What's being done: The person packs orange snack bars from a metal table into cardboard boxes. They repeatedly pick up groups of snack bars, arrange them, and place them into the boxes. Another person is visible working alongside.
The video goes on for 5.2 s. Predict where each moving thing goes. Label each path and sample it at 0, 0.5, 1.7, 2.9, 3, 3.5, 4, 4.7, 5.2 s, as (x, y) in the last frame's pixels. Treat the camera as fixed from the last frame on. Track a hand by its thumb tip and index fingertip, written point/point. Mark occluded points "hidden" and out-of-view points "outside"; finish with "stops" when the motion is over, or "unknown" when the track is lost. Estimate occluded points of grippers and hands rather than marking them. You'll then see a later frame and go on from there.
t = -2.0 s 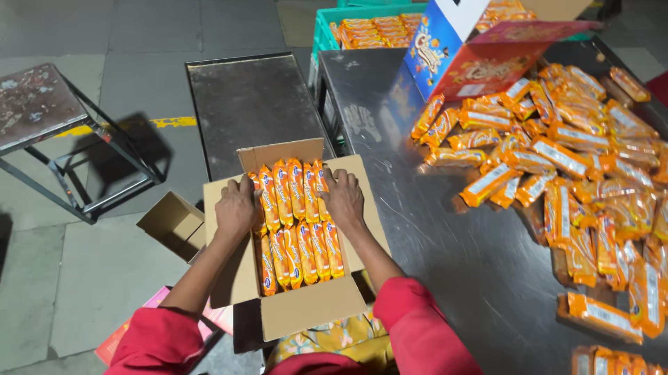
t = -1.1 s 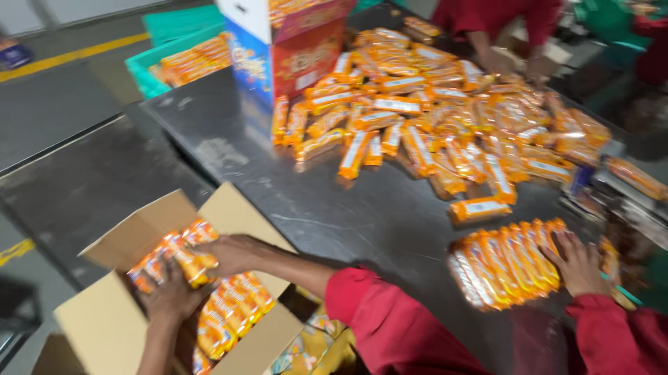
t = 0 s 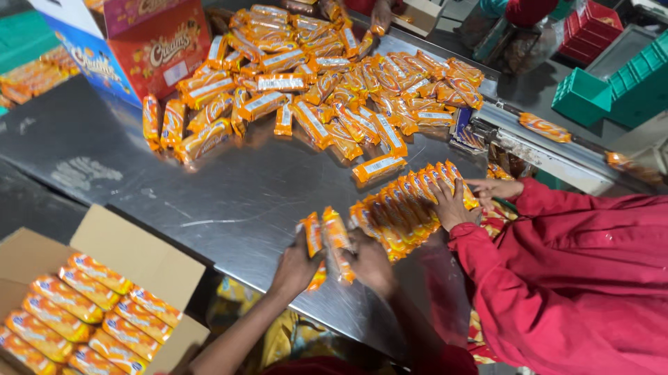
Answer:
bunch of orange snack bars: (326, 246) (328, 251) (274, 233) (208, 236) (135, 266) (98, 359) (106, 337) (100, 348) (100, 348)
bunch of orange snack bars: hidden hidden hidden hidden hidden hidden (332, 210) (309, 221) (162, 215)
left hand: (323, 255)/(306, 225) (316, 248)/(283, 232) (252, 224)/(214, 203) (199, 271)/(123, 267) (128, 299)/(37, 315) (89, 343)/(37, 329) (94, 331)/(40, 326) (284, 224)/(263, 208) (135, 244)/(74, 247)
right hand: (344, 251)/(350, 238) (346, 232)/(363, 214) (303, 215)/(327, 186) (235, 262)/(260, 189) (184, 284)/(202, 200) (77, 339)/(62, 309) (215, 245)/(221, 214) (333, 207)/(341, 190) (196, 226)/(226, 165)

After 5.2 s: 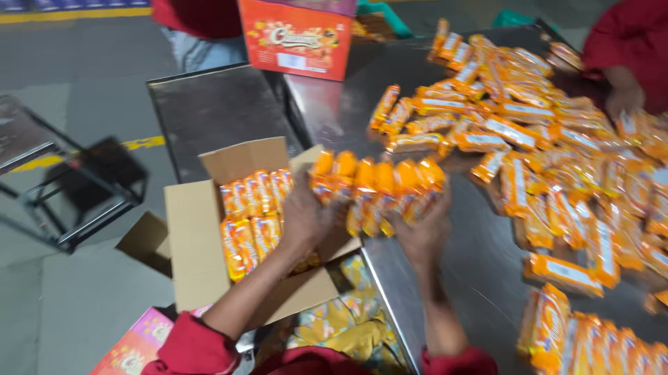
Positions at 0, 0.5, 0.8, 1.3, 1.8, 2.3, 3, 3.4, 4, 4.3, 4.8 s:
cardboard snack box: (261, 229) (261, 229) (261, 229) (247, 185) (203, 102) (225, 104) stops
cardboard snack box: (146, 244) (146, 244) (146, 244) (146, 244) (146, 244) (146, 244) (81, 257) (1, 276) (224, 246) (258, 238) (280, 232)
bunch of orange snack bars: (376, 190) (253, 187) (257, 191) (222, 84) stops
left hand: (344, 196)/(311, 170) (227, 183)/(206, 181) (200, 192)/(182, 195) (173, 287)/(164, 306) (193, 275)/(176, 282) (197, 260)/(188, 253) (88, 273)/(87, 272) (55, 313)/(54, 307) (157, 286)/(162, 267) (206, 273)/(204, 258) (247, 253)/(233, 239)
right hand: (385, 212)/(440, 184) (263, 182)/(277, 157) (261, 185)/(276, 157) (250, 280)/(247, 240) (206, 181)/(206, 151) (201, 249)/(209, 222) (192, 256)/(199, 226) (238, 224)/(237, 208) (294, 240)/(293, 208) (320, 252)/(321, 243) (314, 296)/(302, 277)

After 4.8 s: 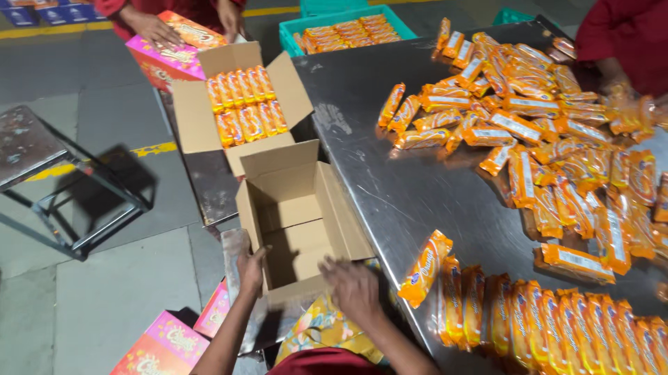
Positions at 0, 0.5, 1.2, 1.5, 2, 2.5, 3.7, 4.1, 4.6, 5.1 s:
cardboard snack box: (295, 227) (280, 227) stops
bunch of orange snack bars: (470, 297) (470, 297) (448, 273) (431, 241) (289, 242) (289, 245) (297, 250) stops
bunch of orange snack bars: hidden hidden hidden hidden hidden (452, 211) (441, 220) (428, 216) (319, 169) (269, 186)
left hand: (265, 249)/(250, 235) (419, 290)/(395, 237) (448, 267)/(411, 244) (407, 265)/(360, 225) (267, 245)/(233, 234) (257, 245)/(234, 234) (411, 203)/(393, 195) (412, 209)/(385, 196) (293, 183)/(259, 165) (249, 197)/(235, 181)
right hand: (336, 285)/(323, 267) (470, 322)/(494, 304) (462, 268)/(503, 258) (433, 261)/(477, 241) (318, 231)/(334, 208) (315, 231)/(327, 208) (474, 243)/(486, 227) (439, 216)/(463, 218) (347, 188)/(374, 159) (302, 192)/(312, 160)

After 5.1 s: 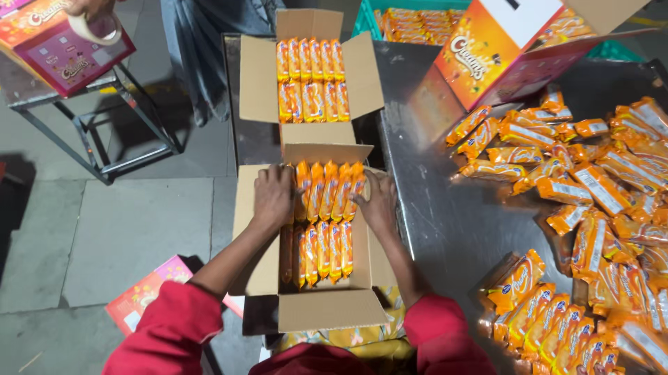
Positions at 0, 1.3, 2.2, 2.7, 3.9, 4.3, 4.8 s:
bunch of orange snack bars: (324, 191) (326, 208) (359, 235) hidden hidden hidden hidden
bunch of orange snack bars: (532, 307) (532, 307) (505, 296) (358, 228) (330, 260) stops
bunch of orange snack bars: hidden hidden outside outside outside outside (554, 343)
left hand: (296, 191)/(289, 170) (315, 192)/(316, 185) (495, 280)/(473, 245) (324, 222)/(296, 199) (347, 219)/(340, 196) (467, 269)/(473, 239) (527, 343)/(513, 296)
right hand: (349, 200)/(370, 171) (415, 247)/(428, 233) (503, 294)/(534, 305) (394, 250)/(424, 226) (525, 305)/(547, 301) outside (554, 345)/(584, 357)

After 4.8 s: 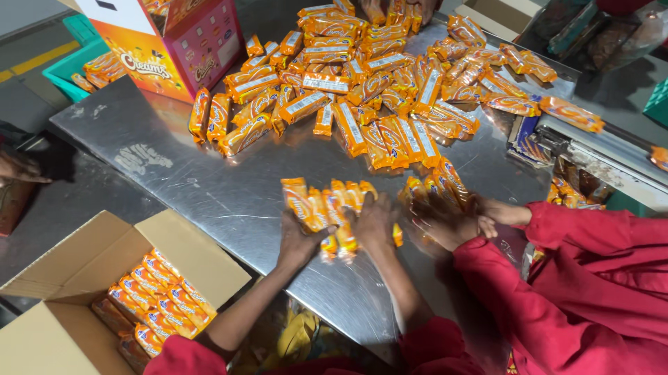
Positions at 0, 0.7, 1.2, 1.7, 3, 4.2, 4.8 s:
bunch of orange snack bars: (339, 214) (289, 213) (117, 256) (103, 285) (140, 274) (135, 283) (135, 283)
bunch of orange snack bars: hidden hidden hidden hidden (246, 132) (304, 210) (336, 213)
left hand: (329, 230)/(299, 210) (272, 236)/(230, 209) (111, 284)/(23, 290) (71, 315)/(31, 303) (166, 303)/(134, 285) (301, 225)/(299, 211) (306, 216)/(290, 213)
right hand: (348, 212)/(370, 199) (313, 227)/(337, 194) (166, 247)/(167, 202) (129, 261)/(116, 238) (230, 171)/(225, 146) (324, 221)/(326, 211) (351, 208)/(379, 186)

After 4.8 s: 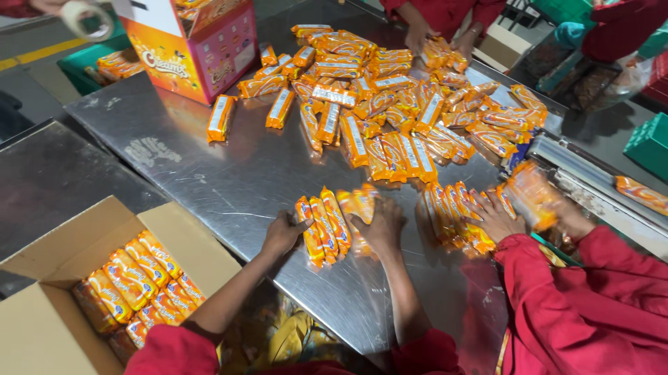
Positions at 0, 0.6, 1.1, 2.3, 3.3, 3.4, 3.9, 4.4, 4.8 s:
bunch of orange snack bars: (336, 222) (221, 223) (127, 340) (151, 326) stops
bunch of orange snack bars: hidden (417, 212) (417, 212) (408, 215) (323, 223) (297, 217) (52, 280) (72, 274) (84, 279)
left hand: (309, 221)/(293, 218) (189, 248)/(137, 234) (89, 351)/(55, 333) (198, 239)/(188, 220) (309, 213)/(278, 204) (279, 215)/(245, 205) (17, 297)/outside (93, 279)/(71, 258) (105, 281)/(86, 282)
right hand: (353, 217)/(381, 197) (243, 240)/(271, 198) (132, 305)/(117, 281) (431, 208)/(449, 212) (332, 221)/(360, 204) (306, 220)/(333, 192) (102, 254)/(96, 221) (137, 276)/(95, 261) (146, 296)/(117, 287)

